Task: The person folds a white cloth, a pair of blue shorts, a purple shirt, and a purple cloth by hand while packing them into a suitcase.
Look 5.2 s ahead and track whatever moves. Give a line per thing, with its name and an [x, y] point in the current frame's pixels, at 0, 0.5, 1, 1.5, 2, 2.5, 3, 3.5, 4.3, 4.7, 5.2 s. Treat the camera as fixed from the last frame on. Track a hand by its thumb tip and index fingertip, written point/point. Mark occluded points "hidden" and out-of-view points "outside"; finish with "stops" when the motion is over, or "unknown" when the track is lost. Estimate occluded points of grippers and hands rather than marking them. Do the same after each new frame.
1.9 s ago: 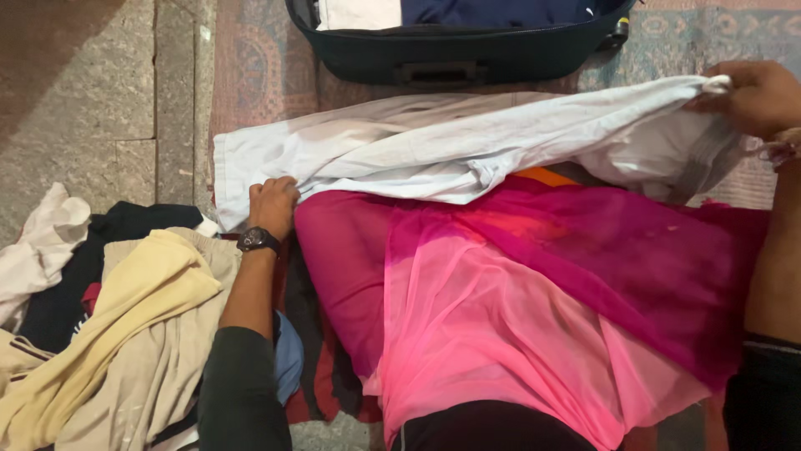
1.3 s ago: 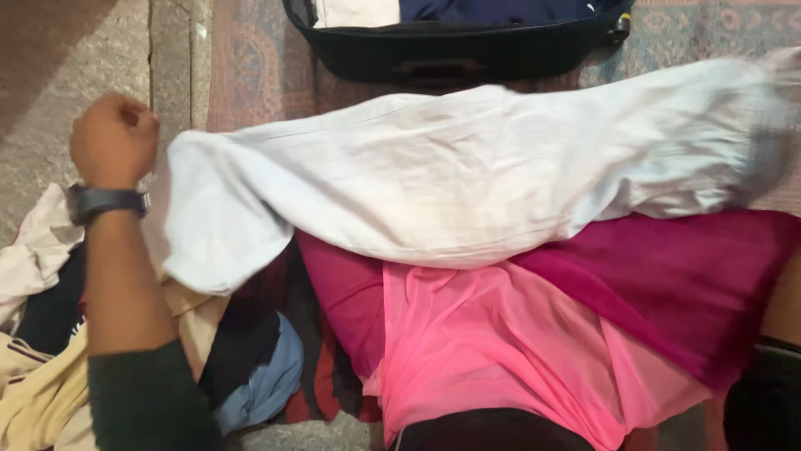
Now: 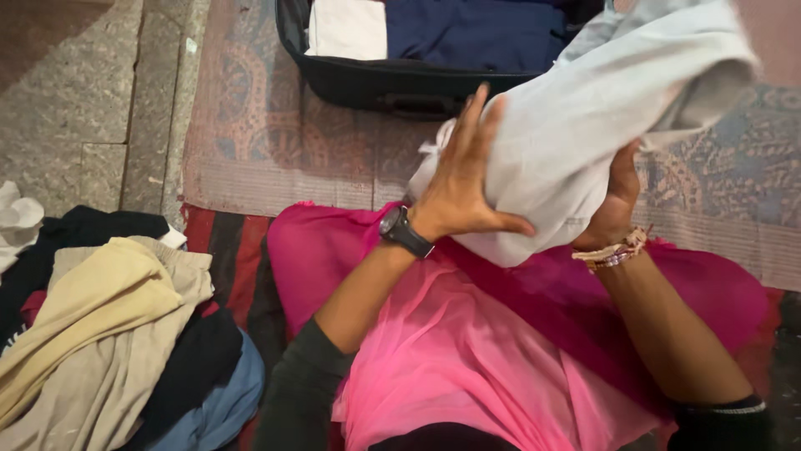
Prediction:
whitish pale blue trousers: [582, 132] [261, 143] [40, 282] [84, 271] stops
navy blue drawstring pants: [473, 35] [473, 35] [473, 35] [473, 35] [516, 5] [522, 11] [526, 4] [534, 100] [472, 167] [504, 192] [494, 193]
left hand: [538, 235]/[501, 92] [267, 199]/[219, 171] [116, 286]/[47, 289] [479, 75]/[476, 68] [506, 61]/[491, 4] [492, 50]/outside outside [448, 94]/[448, 57] [453, 185]/[454, 173] [398, 181]/[402, 175] [437, 190]/[416, 155]
right hand: [647, 134]/[559, 105] [600, 112]/[560, 115] [566, 121]/[569, 116] [500, 202]/[504, 157] [499, 202]/[505, 150] [501, 203]/[505, 151] [502, 196]/[507, 146] [558, 121]/[549, 102] [471, 203]/[484, 180] [586, 189]/[577, 182] [503, 178]/[513, 162]

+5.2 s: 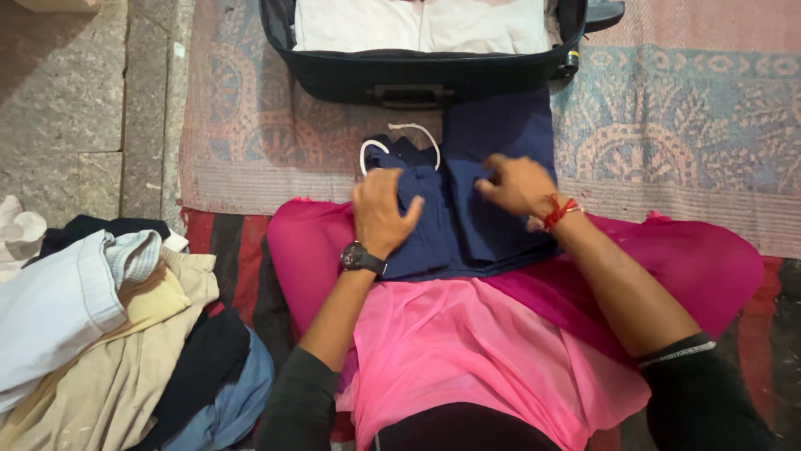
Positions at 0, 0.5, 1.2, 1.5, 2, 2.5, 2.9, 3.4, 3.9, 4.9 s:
navy blue drawstring pants: [469, 200] [467, 187] [449, 192] [450, 189] [466, 188] [464, 190] [462, 192] [467, 192] [488, 186] [507, 180]
left hand: [415, 200]/[392, 167] [437, 237]/[424, 200] [285, 185]/[262, 168] [379, 165]/[372, 131] [405, 171]/[404, 146] [404, 172]/[408, 152] [403, 174]/[406, 157] [404, 174]/[406, 160] [403, 177]/[404, 162] [404, 177]/[405, 154]
right hand: [479, 184]/[488, 168] [471, 209]/[460, 195] [605, 154]/[625, 132] [491, 178]/[506, 147] [514, 203]/[520, 169] [522, 183]/[526, 166] [535, 172]/[535, 162] [508, 187]/[531, 154] [678, 115]/[671, 108] [579, 232]/[566, 214]

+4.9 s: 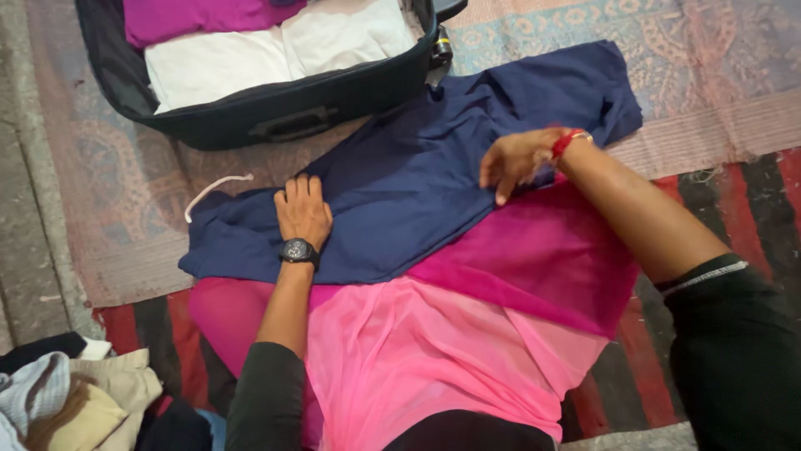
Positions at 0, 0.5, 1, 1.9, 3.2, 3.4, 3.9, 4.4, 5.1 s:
navy blue drawstring pants: [419, 175] [422, 167] [407, 185] [413, 192] [381, 158] [376, 187] [361, 215] [385, 206] [379, 231]
left hand: [323, 201]/[317, 178] [358, 259]/[344, 238] [278, 267]/[252, 241] [292, 233]/[289, 233] [274, 267]/[265, 263] [256, 341]/[239, 342] [233, 272]/[206, 260] [274, 231]/[239, 203] [244, 223]/[234, 217]
right hand: [501, 203]/[487, 189] [483, 184]/[488, 186] [481, 129]/[486, 134] [507, 153]/[505, 125] [453, 233]/[456, 219] [467, 245]/[468, 232] [454, 179]/[463, 154] [463, 145]/[481, 121] [525, 71]/[525, 81]

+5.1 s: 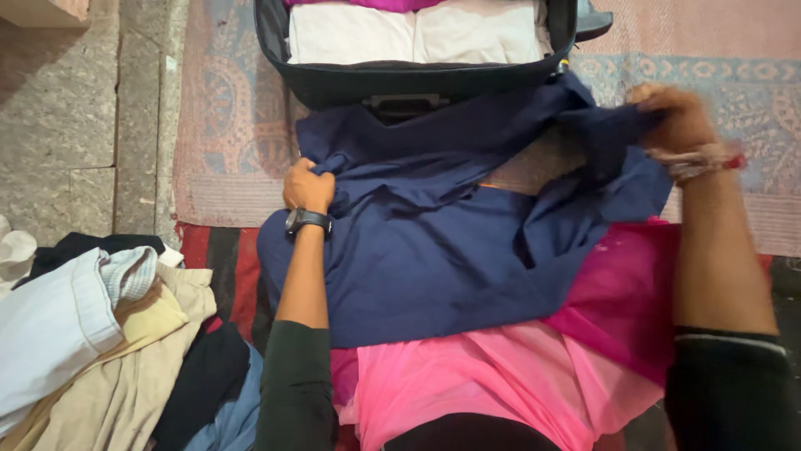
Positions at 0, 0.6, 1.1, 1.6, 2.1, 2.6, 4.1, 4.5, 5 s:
navy blue drawstring pants: [451, 219] [482, 197] [454, 209] [454, 200] [445, 181] [465, 146] [476, 160] [503, 115] [566, 102]
left hand: [325, 175]/[316, 166] [315, 147]/[283, 149] [308, 158]/[284, 144] [409, 259]/[400, 233] [424, 291]/[416, 253] [298, 116]/[276, 80] [438, 186]/[433, 124] [464, 102]/[453, 98] [572, 188]/[523, 69]
right hand: [653, 102]/[649, 113] [746, 78]/[769, 70] [552, 172]/[558, 138] [558, 167]/[564, 154] [554, 130]/[546, 132] [598, 101]/[604, 100] [513, 183]/[515, 125] [547, 108]/[538, 103] [582, 93]/[560, 76]

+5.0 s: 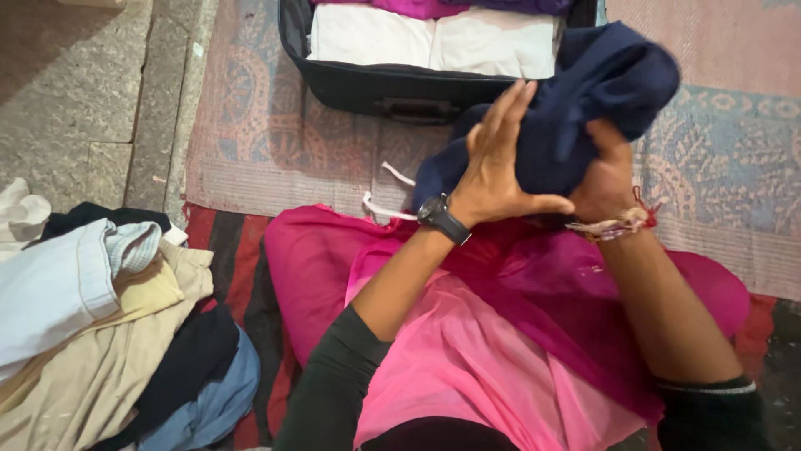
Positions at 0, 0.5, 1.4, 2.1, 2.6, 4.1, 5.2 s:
navy blue drawstring pants: [563, 125] [557, 143] [14, 310] [67, 307] stops
purple shirt: [513, 5] [513, 5] [513, 5] [513, 5] outside [480, 187] [529, 178]
left hand: [565, 208]/[524, 91] [497, 198]/[478, 171] [53, 306]/outside [480, 44]/[481, 42] outside [414, 170]/[411, 175] [410, 195]/[405, 181]
right hand: [583, 118]/[563, 101] [649, 101]/[617, 82] [511, 156]/[526, 138] [485, 211]/[490, 168] [479, 231]/[482, 185] [537, 180]/[533, 177] [671, 159]/[695, 151]

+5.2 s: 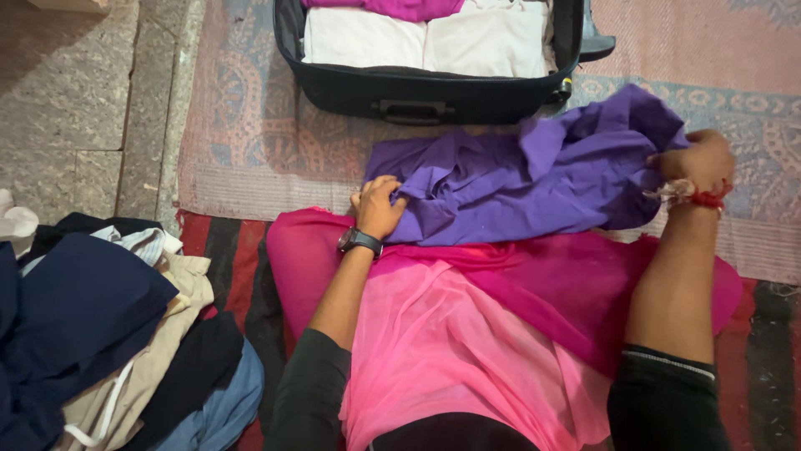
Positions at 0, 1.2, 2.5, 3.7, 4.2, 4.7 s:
purple shirt: [526, 182] [462, 189] [446, 187] [455, 183] [458, 179] [454, 192]
left hand: [405, 199]/[400, 185] [240, 180]/[224, 176] [309, 138]/[309, 137] [443, 270]/[425, 271] [394, 223]/[391, 204] [419, 333]/[417, 315]
right hand: [657, 160]/[679, 152] [534, 171]/[559, 141] [560, 144]/[557, 138] [508, 138]/[516, 131] [487, 207]/[486, 204] [464, 195]/[466, 174]

